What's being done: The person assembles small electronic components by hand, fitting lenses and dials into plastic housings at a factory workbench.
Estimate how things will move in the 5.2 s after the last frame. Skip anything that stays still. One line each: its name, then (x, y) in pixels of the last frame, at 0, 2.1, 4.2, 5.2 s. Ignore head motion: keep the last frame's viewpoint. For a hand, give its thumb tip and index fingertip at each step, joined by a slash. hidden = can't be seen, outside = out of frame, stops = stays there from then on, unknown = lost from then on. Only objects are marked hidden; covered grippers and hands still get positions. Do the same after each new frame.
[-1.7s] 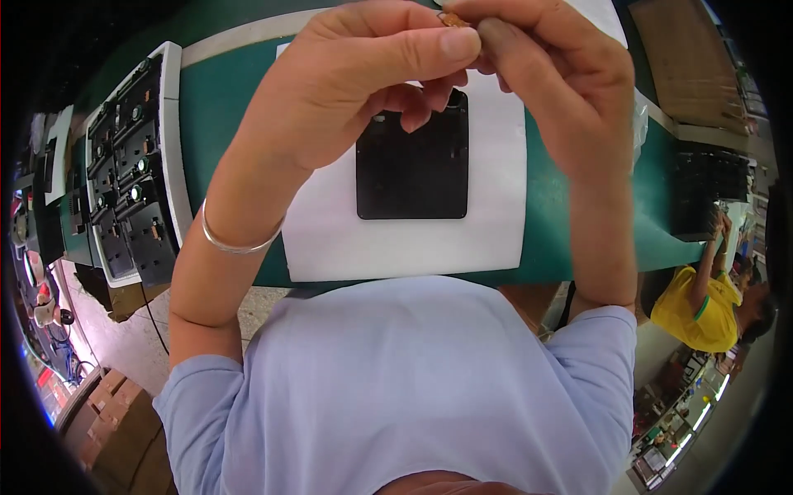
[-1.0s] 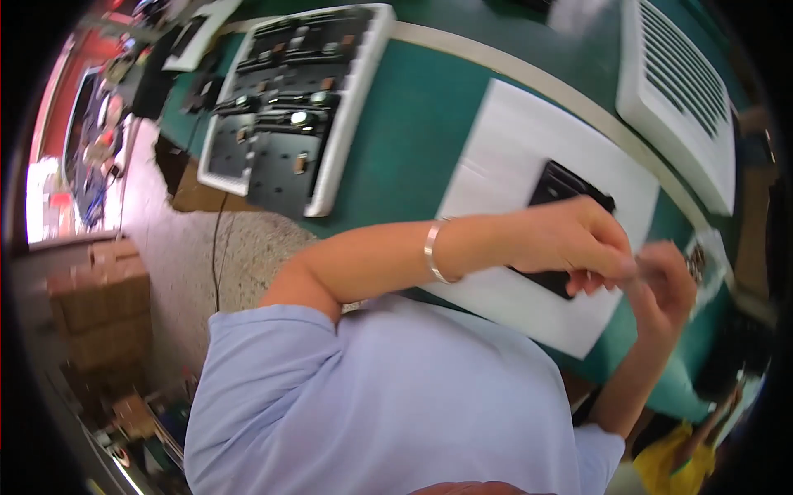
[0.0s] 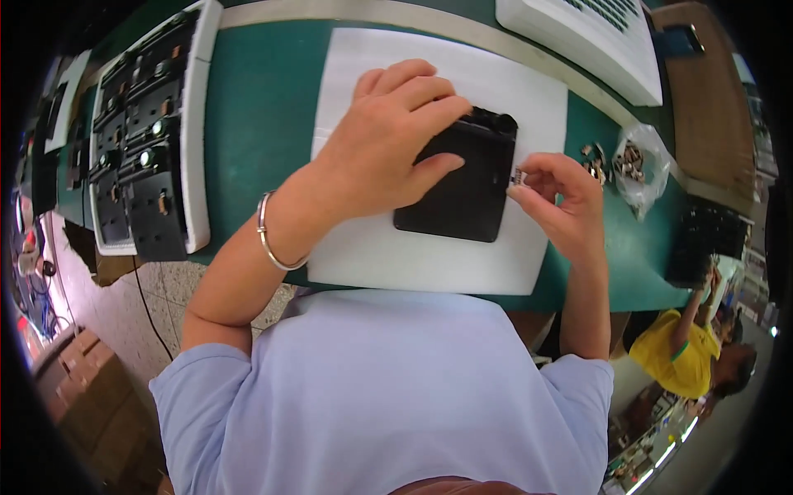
small copper-colored connector: (517, 178) (503, 177) stops
right hand: (513, 191)/(523, 168) (501, 191)/(510, 173) (513, 185)/(521, 177) (535, 152)/(537, 136)

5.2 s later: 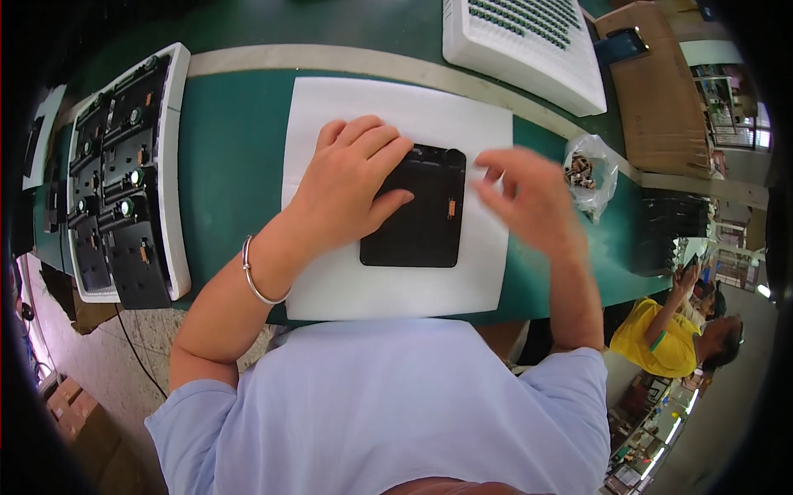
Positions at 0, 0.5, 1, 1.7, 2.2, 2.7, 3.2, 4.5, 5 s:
round green and silver dial: hidden hidden hidden (479, 133) (479, 133) (476, 141) (459, 157) stops
right hand: (484, 179)/(485, 164) (524, 33)/(531, 37) (538, 30)/(541, 41) (499, 136)/(496, 126) (485, 142)/(485, 127) (481, 149)/(484, 134) (466, 169)/(466, 153) stops

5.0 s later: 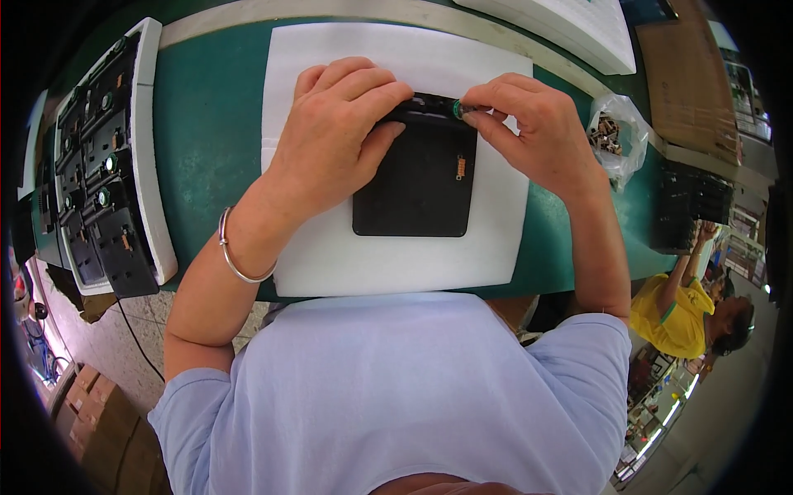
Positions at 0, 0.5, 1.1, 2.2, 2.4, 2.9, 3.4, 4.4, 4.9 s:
black plastic housing plate: (414, 170) (415, 169) (415, 168) (412, 166) (413, 168) (403, 165) (199, 138) (87, 256) (86, 259)
small copper-colored connector: (461, 167) (461, 167) (461, 167) (461, 167) (461, 167) (461, 167) (232, 113) (91, 252) (90, 259)
round green and silver dial: (461, 110) (459, 108) (464, 109) (464, 109) (464, 109) (448, 103) (249, 5) (81, 215) (82, 218)
right hand: (473, 117)/(470, 103) (471, 115)/(471, 103) (499, 117)/(492, 104) (483, 125)/(481, 105) (470, 127)/(468, 108) (455, 114)/(452, 94) (522, 114)/(517, 98) (536, 107)/(529, 94) (536, 105)/(529, 92)

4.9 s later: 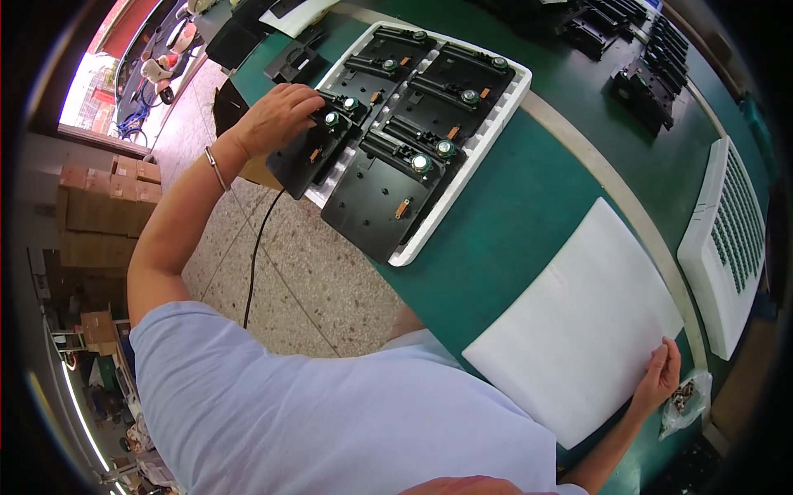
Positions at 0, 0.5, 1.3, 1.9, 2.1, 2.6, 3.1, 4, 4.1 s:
black plastic housing plate: (307, 150) (307, 151) (314, 153) (316, 154) (312, 157) (315, 142) (313, 147) (303, 175) (303, 175)
left hand: (309, 123)/(321, 103) (314, 122)/(323, 99) (363, 113)/(336, 73) (360, 112)/(332, 69) (355, 111)/(320, 72) (332, 164)/(305, 101) (335, 158)/(300, 110) (372, 115)/(384, 103) (382, 116)/(390, 106)
right hand: (662, 350)/(665, 338) (662, 349)/(665, 338) (660, 348)/(660, 339) (658, 348)/(660, 339) (658, 348)/(660, 339) (658, 348)/(659, 338) (658, 347)/(660, 336) (656, 327)/(656, 318) (593, 265)/(591, 254)

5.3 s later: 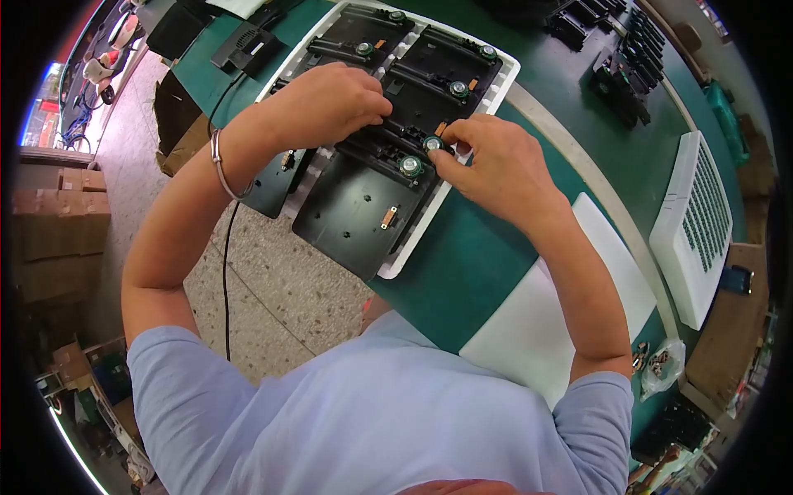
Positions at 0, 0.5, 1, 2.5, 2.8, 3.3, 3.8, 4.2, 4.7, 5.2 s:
black housing plate with dial: (359, 208) (359, 207) (358, 210) (368, 200) (376, 199) (381, 202) (379, 205) (380, 203) (380, 206) (372, 207)
black housing plate with dial: (401, 137) (398, 136) (399, 139) (412, 123) (413, 124) (412, 121) (403, 121) (402, 120) (409, 126) (409, 126)
left hand: (375, 118)/(376, 113) (367, 133)/(373, 120) (368, 140)/(370, 124) (364, 145)/(377, 101) (361, 247)/(372, 160) (364, 265)/(376, 178) (360, 275)/(367, 189) (359, 271)/(367, 189) (357, 271)/(362, 193) (293, 179)/(284, 113)
right hand: (440, 157)/(446, 140) (435, 163)/(441, 139) (433, 159)/(439, 144) (465, 152)/(468, 138) (447, 183)/(441, 156) (459, 154)/(466, 126) (440, 141)/(447, 121) (446, 135)/(451, 116) (455, 100)/(463, 86) (460, 93)/(468, 81)

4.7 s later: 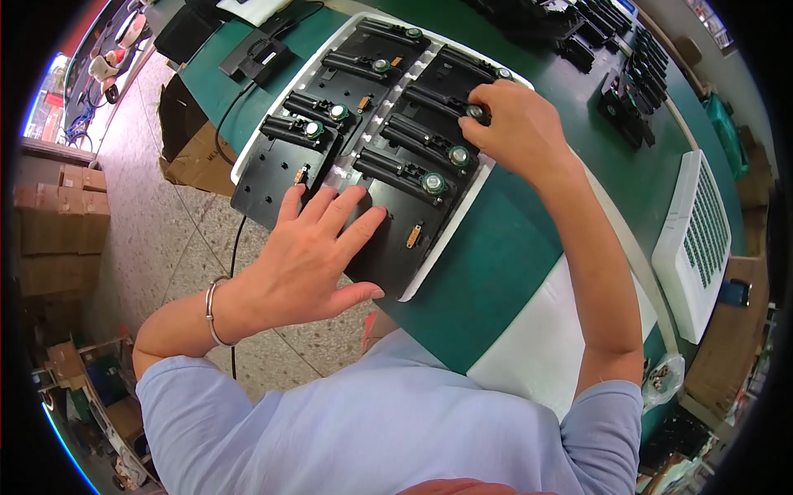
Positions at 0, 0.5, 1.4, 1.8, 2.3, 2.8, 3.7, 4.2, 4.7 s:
black plastic housing plate: (280, 170) (280, 170) (292, 166) (290, 164) (311, 150) (312, 154) (287, 161) stops
black housing plate with dial: (394, 226) (386, 228) (386, 228) (386, 228) (386, 228) (386, 228) (388, 221) (378, 208) (368, 204)
black housing plate with dial: (317, 111) (317, 111) (317, 113) (313, 107) (333, 93) (325, 99) stops
left hand: (369, 291)/(377, 213) (306, 196)/(299, 127) (308, 206)/(276, 123) (312, 206)/(273, 122) (327, 191)/(295, 118) (333, 184)/(293, 117) (336, 267)/(365, 215) (308, 247)/(348, 217) (281, 100)/(287, 81)
right hand: (471, 121)/(478, 107) (477, 115)/(484, 102) (346, 124)/(364, 112) (340, 118)/(363, 104) (358, 102)/(382, 95) (365, 92)/(386, 83) (568, 246)/(572, 237) (580, 268)/(584, 258) (614, 309)/(618, 300)

